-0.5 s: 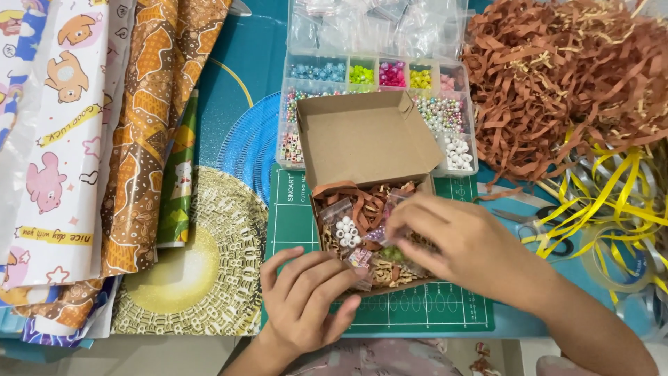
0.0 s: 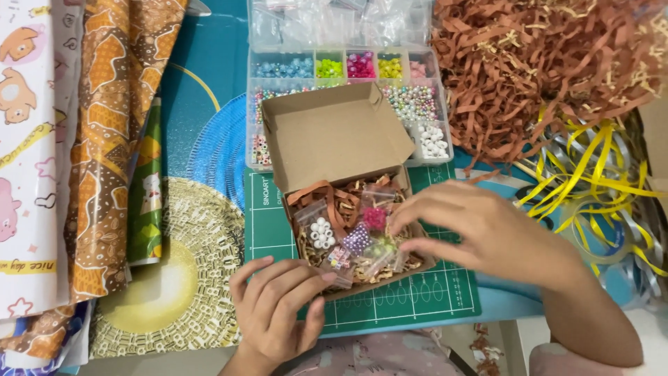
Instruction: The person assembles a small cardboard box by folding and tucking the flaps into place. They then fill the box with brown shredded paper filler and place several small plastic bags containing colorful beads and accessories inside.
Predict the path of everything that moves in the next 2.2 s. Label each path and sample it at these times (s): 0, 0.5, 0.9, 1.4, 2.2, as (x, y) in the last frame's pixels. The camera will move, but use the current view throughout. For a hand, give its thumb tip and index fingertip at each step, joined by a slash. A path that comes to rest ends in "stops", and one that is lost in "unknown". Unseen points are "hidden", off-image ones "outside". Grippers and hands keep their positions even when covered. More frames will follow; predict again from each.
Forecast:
small cardboard box: (349, 212) (343, 206) (358, 212) (362, 208) (351, 184)
small clear bag of accessories: hidden (513, 207) (505, 194) (322, 214) (322, 214)
left hand: (320, 297)/(328, 275) (312, 278)/(292, 230) (309, 276)/(300, 230) (283, 293)/(278, 227) (276, 160)/(267, 166)
right hand: (410, 253)/(396, 230) (498, 228)/(510, 207) (511, 206)/(515, 195) (399, 200)/(403, 173) (417, 162)/(419, 124)

